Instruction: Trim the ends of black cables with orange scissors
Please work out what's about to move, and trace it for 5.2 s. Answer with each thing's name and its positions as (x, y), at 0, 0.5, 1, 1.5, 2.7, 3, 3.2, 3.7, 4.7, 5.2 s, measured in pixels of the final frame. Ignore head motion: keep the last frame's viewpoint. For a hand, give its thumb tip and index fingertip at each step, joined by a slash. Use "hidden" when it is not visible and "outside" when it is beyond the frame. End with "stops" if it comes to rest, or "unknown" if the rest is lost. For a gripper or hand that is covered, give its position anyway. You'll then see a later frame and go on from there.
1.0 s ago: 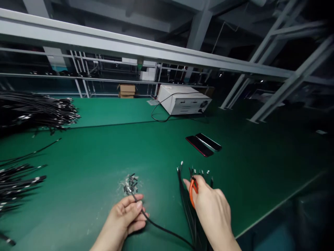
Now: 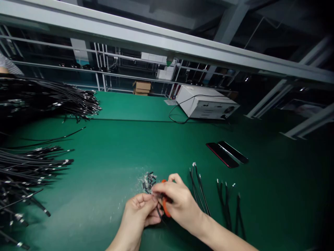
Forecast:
orange scissors: (164, 197) (175, 206) (174, 198) (173, 197) (173, 188) (173, 193) (181, 197) (177, 208) (170, 199) (173, 199)
black cable: (166, 224) (171, 231) (170, 235) (169, 234) (171, 233) (171, 242) (171, 241) (170, 241) (168, 237) (169, 233)
left hand: (159, 197)/(155, 202) (159, 196)/(158, 201) (161, 198)/(157, 203) (160, 196)/(156, 200) (165, 200)/(164, 201) (169, 207)/(164, 210) (169, 205)/(160, 208) (165, 202)/(157, 208) (160, 201)/(154, 205) (163, 202)/(155, 200)
right hand: (162, 194)/(155, 189) (165, 214)/(172, 197) (169, 194)/(174, 194) (167, 192)/(171, 193) (164, 190)/(164, 196) (164, 197)/(162, 199) (168, 194)/(169, 190) (176, 200)/(177, 199) (171, 190)/(173, 192) (158, 197)/(159, 196)

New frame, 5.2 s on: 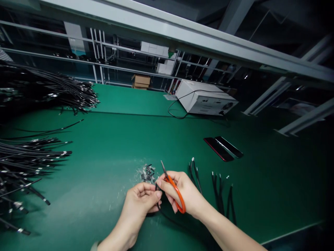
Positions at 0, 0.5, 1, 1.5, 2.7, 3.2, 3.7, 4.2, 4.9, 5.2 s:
orange scissors: (173, 188) (173, 191) (174, 195) (174, 189) (176, 184) (244, 226) (314, 246) (201, 185) (162, 191) (171, 196)
black cable: (169, 219) (169, 218) (171, 222) (171, 223) (172, 219) (215, 220) hidden hidden hidden hidden
black cable: (198, 178) (198, 178) (198, 178) (198, 178) (198, 178) (198, 178) (218, 208) (187, 229) (171, 219) (168, 217)
left hand: (163, 190)/(155, 189) (162, 190)/(157, 190) (162, 191)/(160, 194) (163, 191)/(160, 196) (162, 190)/(160, 193) (185, 203)/(176, 195) (205, 184)/(203, 188) (170, 192)/(158, 187) (163, 191)/(158, 191) (156, 187)/(154, 189)
right hand: (158, 186)/(159, 185) (158, 187)/(162, 187) (165, 195)/(172, 186) (166, 190)/(172, 185) (162, 183)/(159, 183) (213, 203)/(205, 202) (290, 203)/(267, 197) (197, 172)/(196, 165) (159, 180)/(162, 184) (162, 190)/(168, 190)

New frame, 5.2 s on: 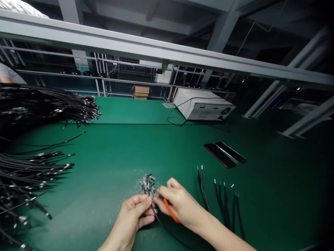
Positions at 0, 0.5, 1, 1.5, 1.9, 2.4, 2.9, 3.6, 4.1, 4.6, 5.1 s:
orange scissors: (168, 206) (166, 207) (167, 205) (169, 194) (168, 193) (172, 191) (179, 195) (171, 202) (170, 205) (166, 196) (167, 199)
black cable: (164, 228) (166, 233) (165, 235) (166, 234) (166, 234) (164, 239) (164, 241) (164, 245) (164, 244) (164, 236) (165, 232)
left hand: (153, 197)/(152, 199) (154, 199)/(154, 201) (154, 197)/(153, 204) (154, 197)/(155, 198) (155, 200)/(152, 204) (158, 203)/(161, 205) (160, 203)/(154, 210) (160, 202)/(154, 209) (158, 202)/(153, 208) (155, 200)/(151, 206) (155, 198)/(152, 197)
right hand: (159, 201)/(165, 200) (158, 210)/(164, 199) (160, 199)/(166, 196) (157, 189)/(158, 190) (155, 192)/(153, 192) (160, 191)/(160, 197) (164, 191)/(166, 188) (167, 202)/(172, 196) (176, 199)/(174, 201) (153, 190)/(158, 195) (153, 196)/(155, 193)

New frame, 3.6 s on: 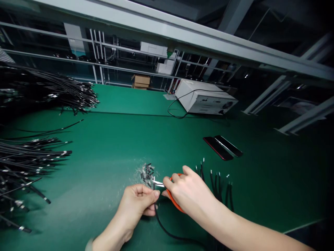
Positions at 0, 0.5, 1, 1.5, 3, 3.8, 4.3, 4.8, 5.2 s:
orange scissors: (172, 190) (170, 193) (167, 184) (168, 187) (170, 183) (174, 173) (173, 182) (172, 191) (171, 188)
black cable: (164, 229) (164, 228) (164, 221) (165, 217) (166, 222) (167, 222) (168, 225) stops
left hand: (162, 190)/(155, 196) (159, 190)/(153, 196) (156, 188)/(152, 193) (157, 186)/(152, 185) (158, 187)/(154, 188) (158, 188)/(157, 189) (161, 190)/(162, 192) (161, 191)/(153, 194) (161, 192)/(153, 195)
right hand: (167, 190)/(173, 185) (177, 188)/(174, 190) (155, 179)/(159, 183) (155, 184)/(156, 182) (156, 180)/(155, 178) (161, 173)/(161, 172) (161, 178)/(158, 180) (164, 186)/(169, 183) (170, 182)/(172, 183)

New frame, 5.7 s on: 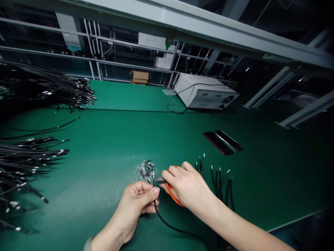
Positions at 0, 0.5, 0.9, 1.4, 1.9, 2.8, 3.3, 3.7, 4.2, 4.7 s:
orange scissors: (171, 189) (175, 170) (178, 181) (175, 186) (174, 185) (185, 231) (255, 223) (248, 219) (233, 202) (218, 188)
black cable: (167, 224) (169, 221) (170, 222) (168, 225) (168, 223) (164, 208) (198, 217) (191, 163) (184, 170) (186, 172)
left hand: (160, 188)/(153, 193) (159, 187)/(155, 187) (162, 192)/(161, 194) (165, 192)/(156, 197) (164, 193)/(155, 197) (153, 184)/(147, 178) (193, 197)/(175, 174) (208, 194)/(205, 175) (197, 192)/(194, 191) (196, 186)/(189, 192)
right hand: (165, 182)/(169, 181) (172, 170)/(170, 162) (173, 180)/(168, 166) (177, 183)/(168, 175) (183, 183)/(170, 174) (189, 239)/(180, 219) (249, 212)/(250, 203) (242, 208)/(237, 197) (229, 197)/(233, 190) (225, 193)/(222, 182)

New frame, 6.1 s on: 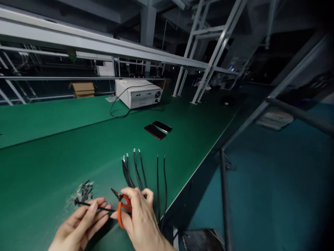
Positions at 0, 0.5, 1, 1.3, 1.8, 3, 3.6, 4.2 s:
orange scissors: (123, 207) (92, 188) (86, 186) (92, 188) (91, 187) (103, 190) (107, 196) (102, 191)
black cable: (106, 209) (99, 215) (92, 217) (95, 216) (91, 219) (90, 217) (96, 220) (95, 220)
left hand: (97, 209)/(98, 199) (80, 199)/(82, 197) (78, 197)/(84, 201) (79, 196)/(85, 200) (79, 198)/(84, 201) (75, 196)/(88, 197) (81, 197)/(93, 201) (80, 197)/(92, 200)
right hand: (118, 214)/(123, 194) (84, 191)/(80, 177) (73, 190)/(82, 175) (82, 188)/(85, 177) (74, 193)/(81, 183) (88, 196)/(94, 184) (99, 198)/(102, 188) (102, 185)/(101, 187)

